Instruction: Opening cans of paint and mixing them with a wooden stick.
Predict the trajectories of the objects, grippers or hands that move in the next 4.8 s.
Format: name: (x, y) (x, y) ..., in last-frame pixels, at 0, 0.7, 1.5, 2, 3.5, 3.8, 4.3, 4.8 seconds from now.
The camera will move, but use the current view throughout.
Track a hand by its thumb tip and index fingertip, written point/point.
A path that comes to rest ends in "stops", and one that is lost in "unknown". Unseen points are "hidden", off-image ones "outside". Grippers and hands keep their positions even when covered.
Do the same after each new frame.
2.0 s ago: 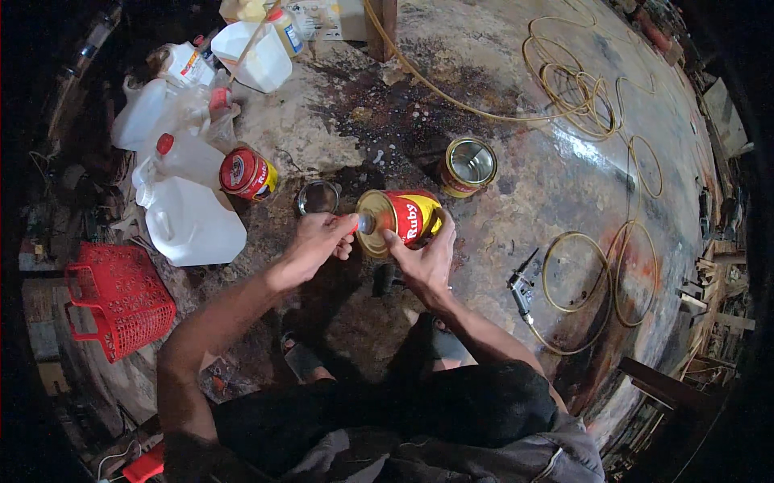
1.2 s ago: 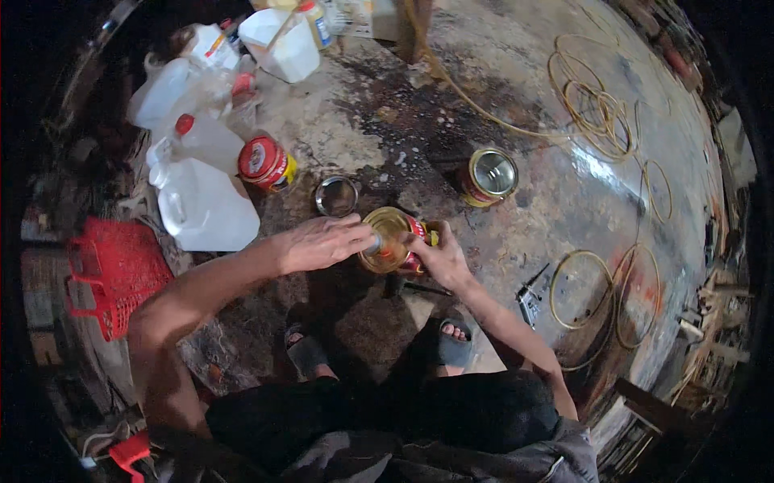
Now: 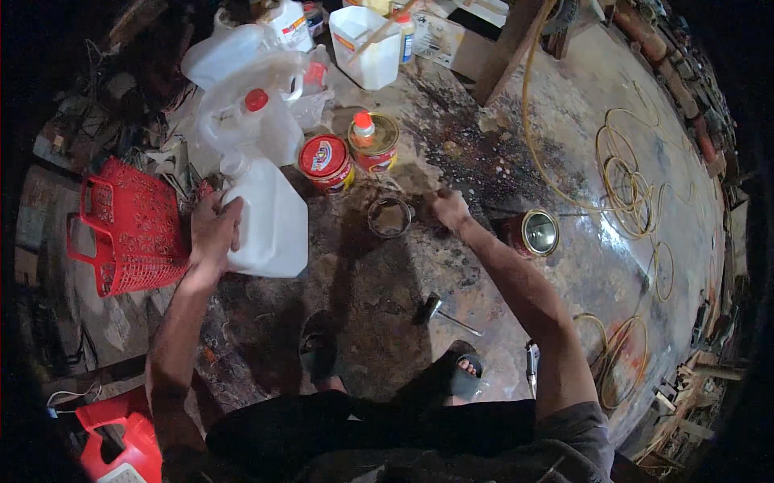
white plastic jug: (265, 220) (333, 268) (447, 295) (520, 310) (569, 338) (574, 339) (565, 324) (560, 317)
white jug cap: (232, 164) (348, 235) (499, 303) (575, 319) hidden hidden hidden hidden
left hand: (239, 202)/(238, 198) (334, 284)/(326, 266) (449, 318)/(453, 293) (545, 340)/(543, 314) (577, 357)/(577, 336) (583, 330)/(576, 324) (563, 286)/(561, 287) (549, 271)/(544, 282)
right hand: (425, 184)/(424, 189) (382, 173)/(391, 165) (495, 326)/(499, 298) (575, 337)/(579, 316) (595, 331)/(589, 318) (593, 331)/(581, 317) (607, 328)/(589, 315) (612, 324)/(594, 315)

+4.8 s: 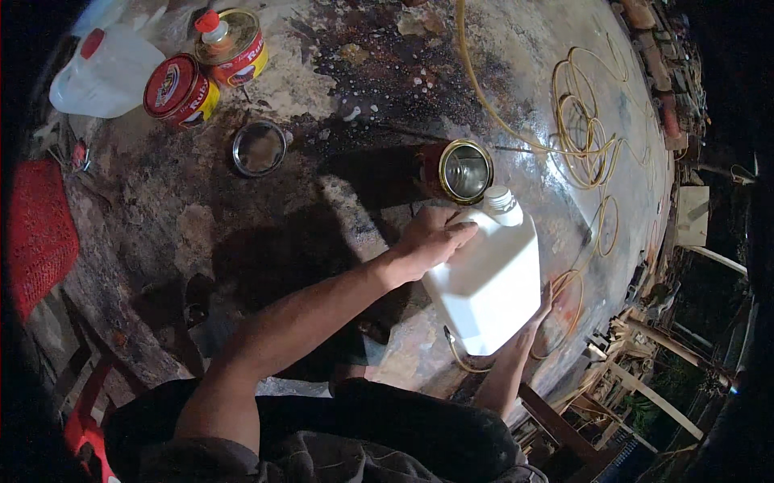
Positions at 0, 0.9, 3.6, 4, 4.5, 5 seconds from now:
white plastic jug: (486, 275) (483, 277) (482, 274) (479, 278) (259, 287) (171, 260)
white jug cap: hidden hidden hidden hidden (367, 282) (305, 274)
left hand: (475, 229)/(468, 242) (469, 226)/(456, 240) (472, 220)/(461, 233) (516, 296)/(490, 278) (256, 319)/(245, 297) (174, 269)/(167, 239)

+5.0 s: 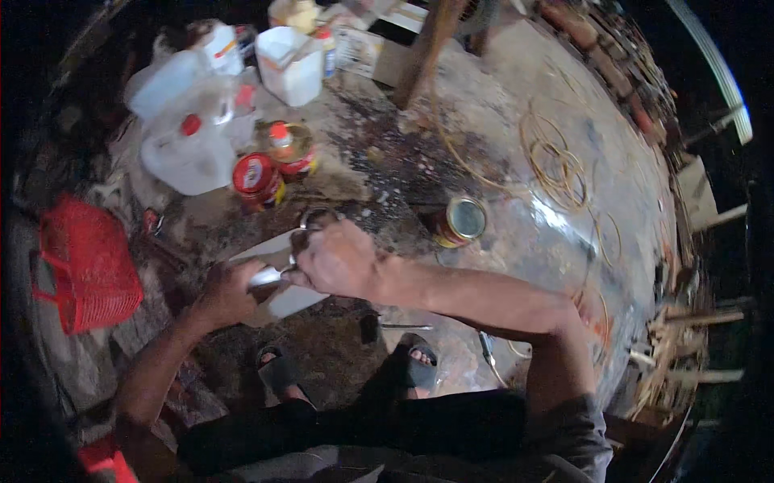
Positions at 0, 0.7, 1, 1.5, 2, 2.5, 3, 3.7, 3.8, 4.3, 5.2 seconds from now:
white plastic jug: (276, 280) (281, 279) (290, 274) (262, 279) (264, 266) (311, 272) (314, 278) (309, 278) stops
white jug cap: (384, 270) (329, 266) (303, 263) (305, 258) (307, 253) (316, 255) (313, 264) (307, 260) (307, 260) (298, 260) (299, 260)
wooden stirring stick: (304, 48) (304, 48) (304, 48) (304, 48) (321, 39) (555, 192) (522, 206) (510, 196) stops
left hand: (273, 292)/(267, 272) (280, 293)/(272, 261) (317, 287)/(300, 239) (321, 287)/(319, 258) (308, 270)/(308, 252) (311, 297)/(326, 267) (300, 287)/(324, 269) (292, 279)/(312, 256) (291, 279)/(315, 258) (302, 286)/(295, 240) (304, 284)/(295, 242)
right hand: (293, 271)/(318, 259) (304, 273)/(309, 253) (333, 271)/(342, 266) (302, 124)/(302, 131) (324, 91)/(320, 100) (641, 197)/(628, 200) (531, 201)/(531, 203) (507, 190)/(505, 196) (504, 197)/(505, 203) (507, 192)/(511, 205) (512, 192)/(511, 199)

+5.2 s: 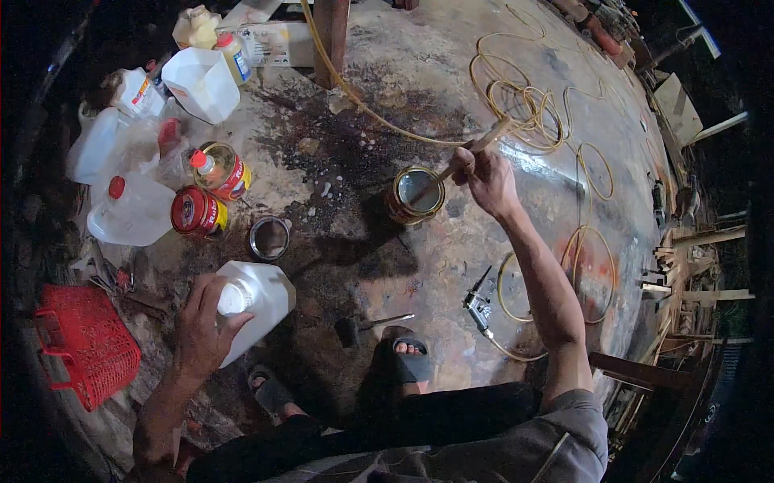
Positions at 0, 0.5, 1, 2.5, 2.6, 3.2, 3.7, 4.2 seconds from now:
white plastic jug: (250, 308) (251, 307) (251, 308) (241, 307) (230, 301) (153, 279) stops
white jug cap: (230, 298) (233, 299) (234, 298) (229, 292) (200, 273) (100, 263) stops
left hand: (247, 318)/(224, 279) (234, 320)/(234, 281) (232, 320)/(237, 282) (218, 323)/(205, 306) (200, 311)/(192, 305) (114, 273)/(123, 280) (200, 304)/(200, 301) (274, 382)/(265, 394)

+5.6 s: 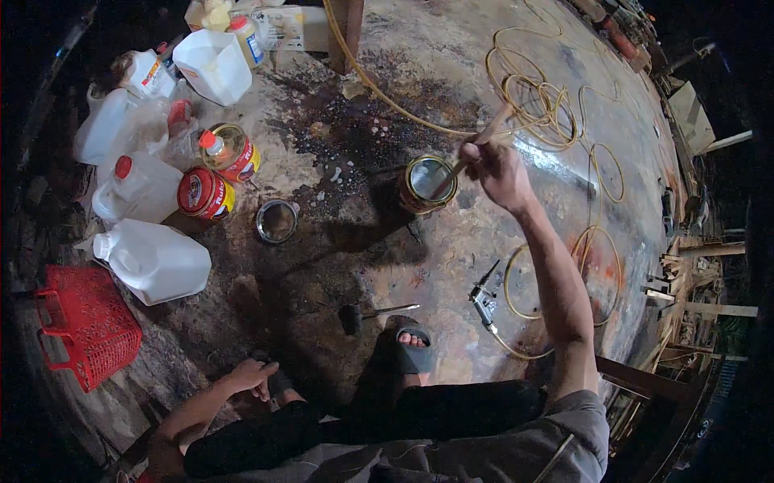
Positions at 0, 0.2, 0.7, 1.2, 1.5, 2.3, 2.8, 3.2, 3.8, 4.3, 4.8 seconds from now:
wooden stirring stick: (469, 155) (468, 149) (466, 147) (482, 143) (478, 148) (480, 143) (475, 145) (472, 147) (484, 137) (480, 136) (478, 141)
left hand: (275, 369)/(265, 390) (274, 365)/(265, 390) (275, 365)/(266, 392) (275, 364)/(265, 391) (274, 365)/(266, 390) (276, 364)/(265, 392) (275, 365)/(264, 391) (274, 365)/(264, 391) (277, 368)/(263, 389) (275, 374)/(261, 389) (277, 338)/(273, 341)
right hand: (464, 153)/(466, 154) (464, 151)/(463, 153) (468, 147)/(470, 150) (485, 136)/(483, 145) (489, 135)/(485, 146) (480, 136)/(481, 144) (480, 135)/(479, 142) (478, 134)/(477, 145) (475, 134)/(477, 145) (473, 137)/(476, 144) (468, 146)/(471, 150)

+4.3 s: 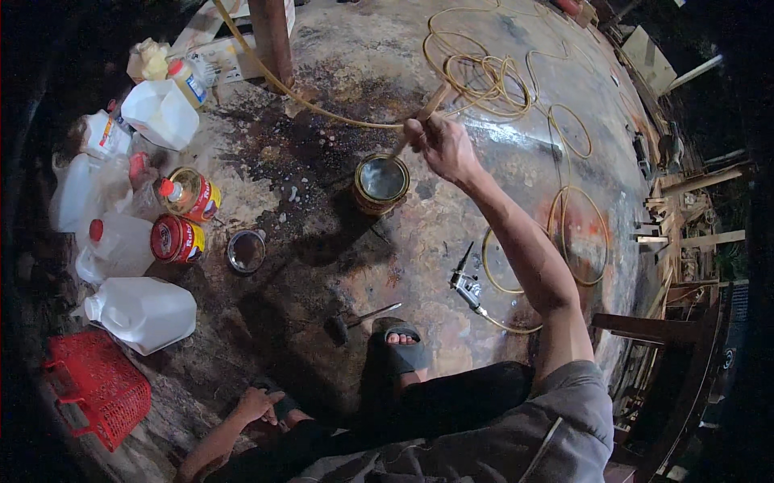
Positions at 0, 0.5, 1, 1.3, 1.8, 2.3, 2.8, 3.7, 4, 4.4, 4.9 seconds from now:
wooden stirring stick: (417, 124) (415, 130) (422, 133) (423, 140) (422, 134) (431, 129) (408, 138) (410, 132) (408, 133) (412, 140) (407, 142)
left hand: (280, 398)/(270, 415) (273, 363)/(271, 367) (264, 336)/(261, 334) (224, 273)/(221, 266) (230, 229)/(230, 226) (248, 247)/(243, 234) (280, 337)/(278, 328) (286, 340)/(271, 330) (286, 340)/(275, 329) stops
right hand: (409, 127)/(416, 133) (406, 138)/(412, 141) (415, 138)/(417, 144) (422, 131)/(422, 136) (431, 124)/(425, 133) (425, 129)/(426, 132) (401, 140)/(409, 147) (401, 142)/(407, 143) (404, 142)/(411, 144) (405, 151)/(413, 151) (410, 151)/(410, 147)

